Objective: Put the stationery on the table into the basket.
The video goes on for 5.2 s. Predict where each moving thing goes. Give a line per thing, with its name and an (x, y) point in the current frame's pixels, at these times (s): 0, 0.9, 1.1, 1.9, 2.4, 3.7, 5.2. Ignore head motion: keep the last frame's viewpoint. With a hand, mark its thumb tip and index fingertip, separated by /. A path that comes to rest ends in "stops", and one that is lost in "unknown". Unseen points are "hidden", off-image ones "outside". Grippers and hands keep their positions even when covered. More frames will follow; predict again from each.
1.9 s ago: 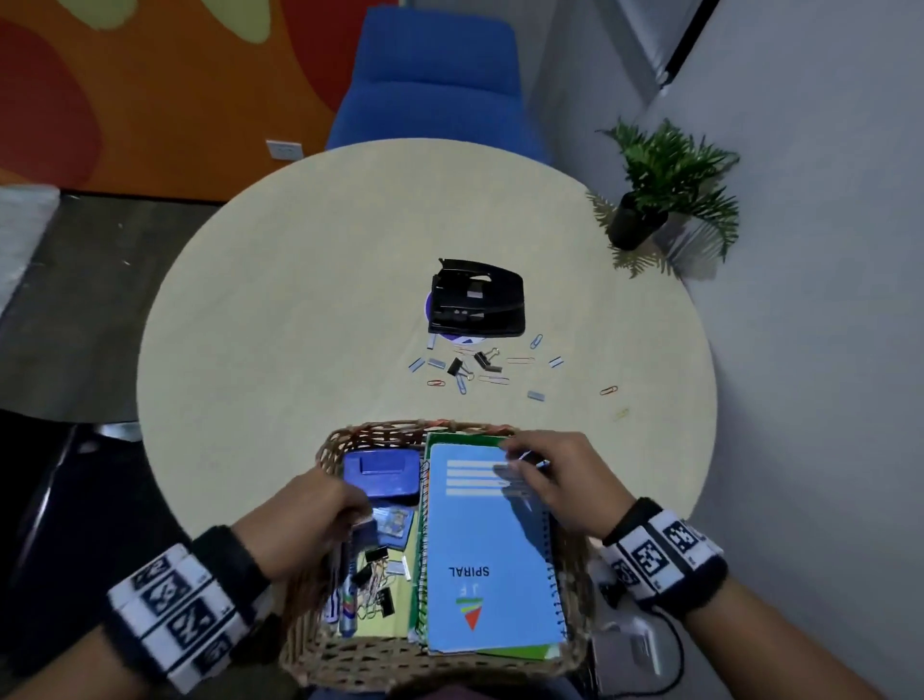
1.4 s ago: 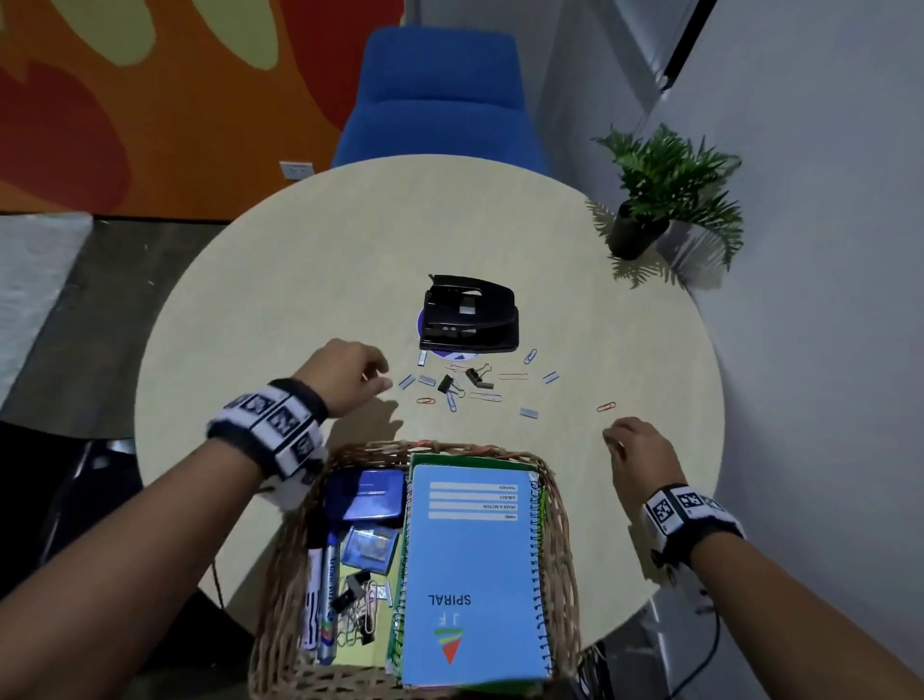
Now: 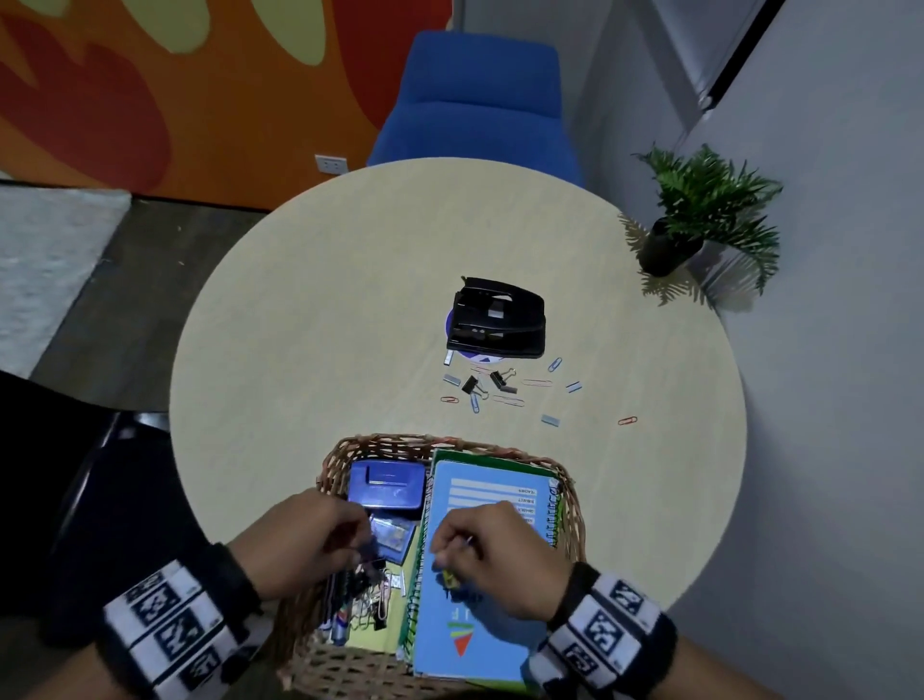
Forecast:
red paper clip: (627, 420) hidden hidden (501, 528) hidden hidden hidden
left hand: (353, 558)/(349, 551) (462, 365)/(439, 362) (457, 366)/(441, 360) (403, 483)/(401, 491) (361, 553)/(371, 531) (444, 375)/(445, 377) (434, 383)/(432, 379)
right hand: (446, 541)/(438, 555) (632, 444)/(613, 404) (628, 467)/(616, 449) (512, 492)/(496, 502) (411, 541)/(392, 549) (547, 433)/(545, 426) (582, 399)/(571, 379)

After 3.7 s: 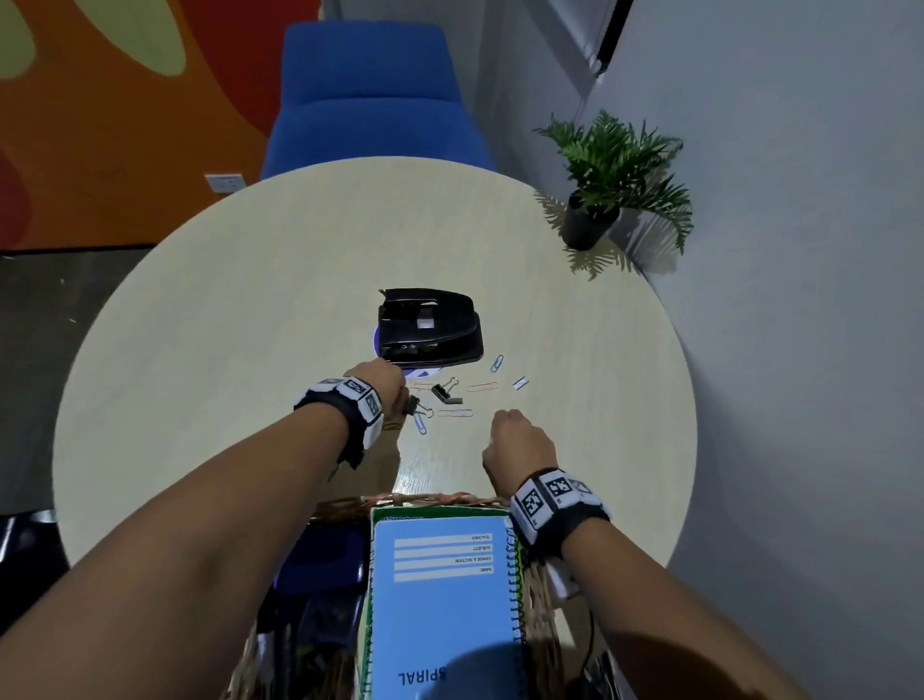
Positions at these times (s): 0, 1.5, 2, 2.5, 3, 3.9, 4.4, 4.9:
orange paper clip: (392, 426) (392, 426) (375, 416) (352, 403) hidden hidden hidden hidden
black binder clip: (413, 404) (413, 404) (413, 404) (413, 404) (413, 404) hidden hidden (357, 419)
left hand: (381, 401)/(384, 403) (369, 415)/(368, 409) (382, 424)/(383, 417) (348, 408)/(356, 409) (272, 621)/(279, 608) (413, 423)/(402, 405) (411, 408)/(405, 393) (360, 438)/(358, 419)
right hand: (501, 441)/(499, 433) (530, 396)/(516, 376) (534, 407)/(515, 399) (454, 400)/(439, 406) (328, 563)/(313, 577) (458, 404)/(437, 396) (461, 405)/(434, 390) (467, 392)/(464, 388)

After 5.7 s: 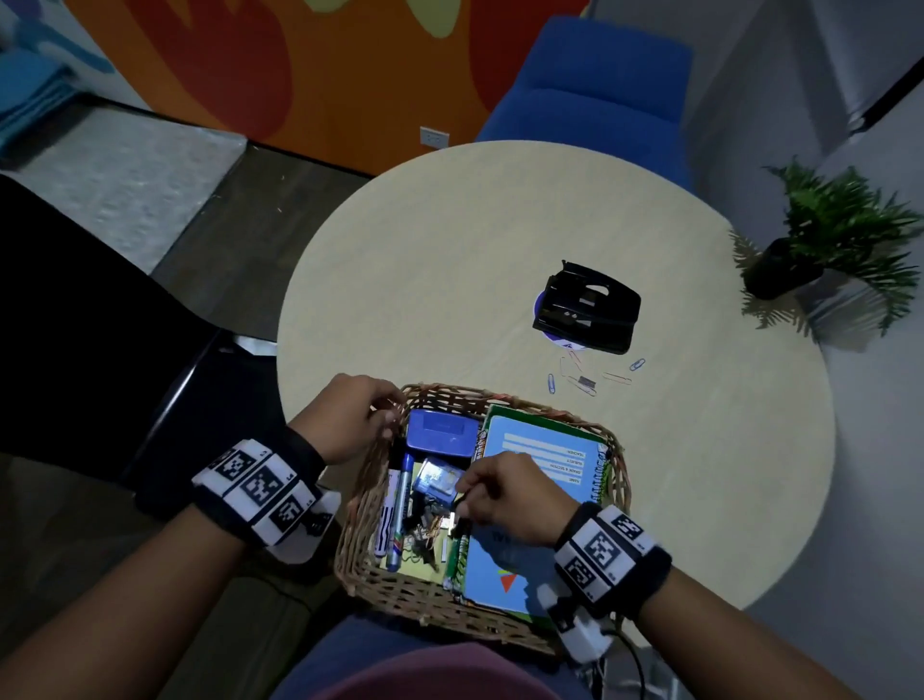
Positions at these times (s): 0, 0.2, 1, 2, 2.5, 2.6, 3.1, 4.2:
left hand: (395, 411)/(405, 402) (452, 387)/(454, 371) (555, 371)/(547, 370) (447, 471)/(435, 485) (445, 403)/(441, 396) (474, 377)/(477, 366) (563, 362)/(556, 358) (474, 420)/(478, 423)
right hand: (466, 503)/(462, 499) (558, 441)/(557, 440) (653, 388)/(636, 379) (516, 431)/(509, 440) (516, 420)/(517, 420) (574, 396)/(574, 397) (629, 387)/(624, 380) (580, 416)/(564, 397)

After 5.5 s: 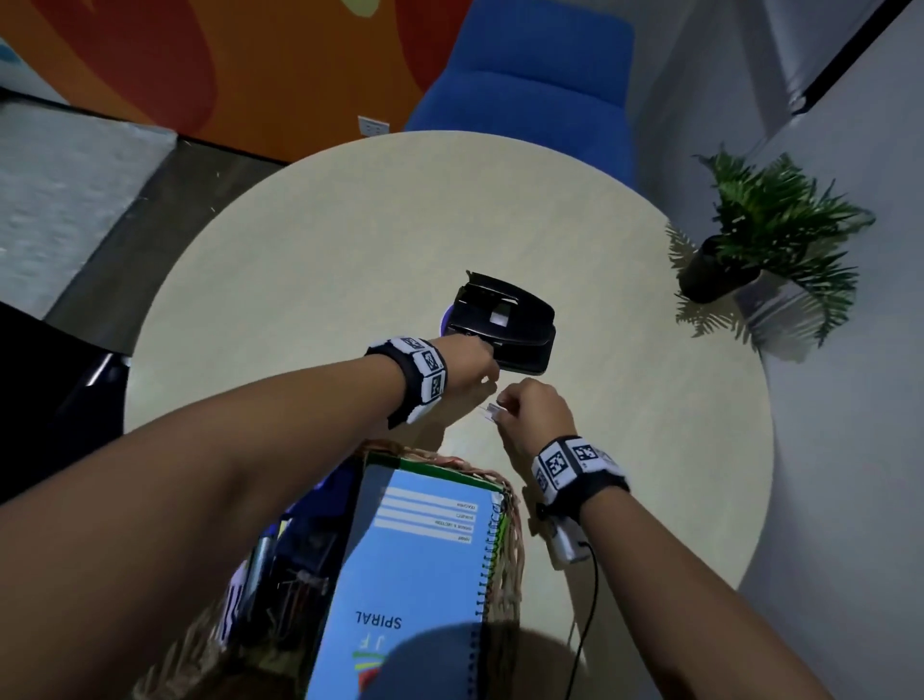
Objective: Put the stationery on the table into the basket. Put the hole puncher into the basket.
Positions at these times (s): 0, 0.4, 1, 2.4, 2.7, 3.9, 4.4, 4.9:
black hole puncher: (501, 322) (501, 322) (501, 322) (501, 322) (501, 322) (485, 320) (466, 347) (385, 500)
gray staple strip: (494, 410) (503, 407) (513, 404) hidden hidden hidden hidden hidden
left hand: (489, 387)/(482, 387) (495, 378)/(480, 379) (360, 437)/(355, 432) (304, 527)/(309, 504) (302, 518)/(306, 501) (360, 376)/(367, 382) (451, 335)/(425, 322) (407, 450)/(415, 408)
right hand: (493, 410)/(498, 406) (504, 408)/(503, 409) (521, 403)/(510, 407) (491, 418)/(504, 414) (512, 415)/(512, 424) (490, 361)/(498, 328) (451, 343)/(473, 344) (373, 559)/(393, 464)

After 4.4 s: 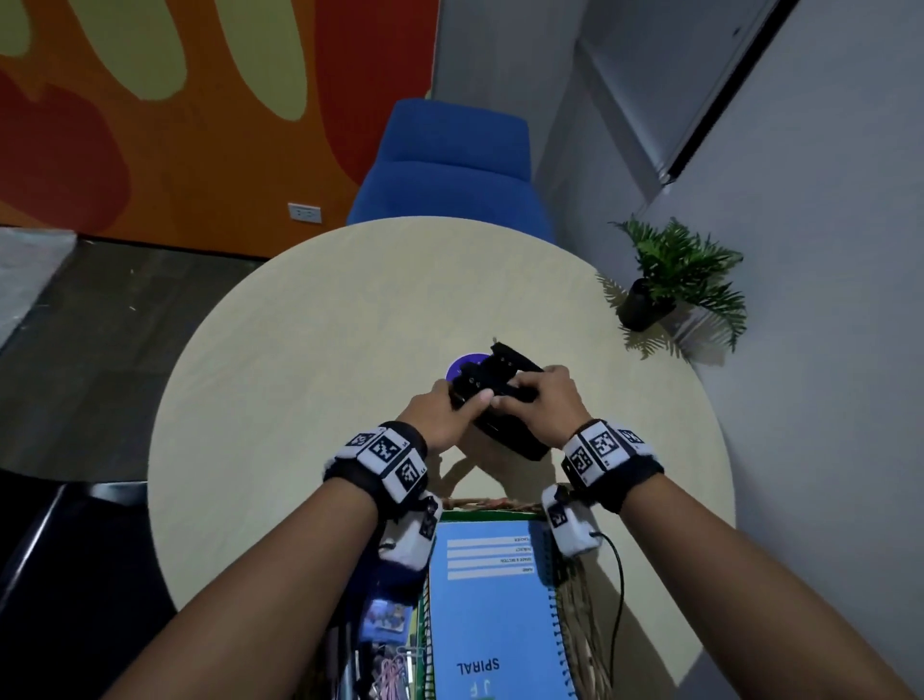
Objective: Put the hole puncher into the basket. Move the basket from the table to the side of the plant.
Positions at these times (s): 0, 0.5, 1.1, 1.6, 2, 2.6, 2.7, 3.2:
wicker basket: (462, 613) (462, 613) (462, 613) (462, 613) (433, 623) (441, 598) (459, 573) (621, 467)
black hole puncher: (502, 400) (517, 532) (507, 631) (519, 636) (543, 630) stops
left hand: (494, 392)/(455, 386) (503, 492)/(492, 457) (492, 591)/(460, 527) (487, 588)/(459, 539) (318, 619)/(283, 588) (338, 557)/(336, 571) (373, 515)/(368, 529) (583, 355)/(574, 352)
right hand: (487, 399)/(499, 397) (510, 588)/(509, 504) (519, 685)/(500, 616) (532, 648)/(519, 612) (568, 613)/(572, 564) (578, 611)/(571, 607) (596, 605)/(588, 599) (693, 544)/(686, 537)

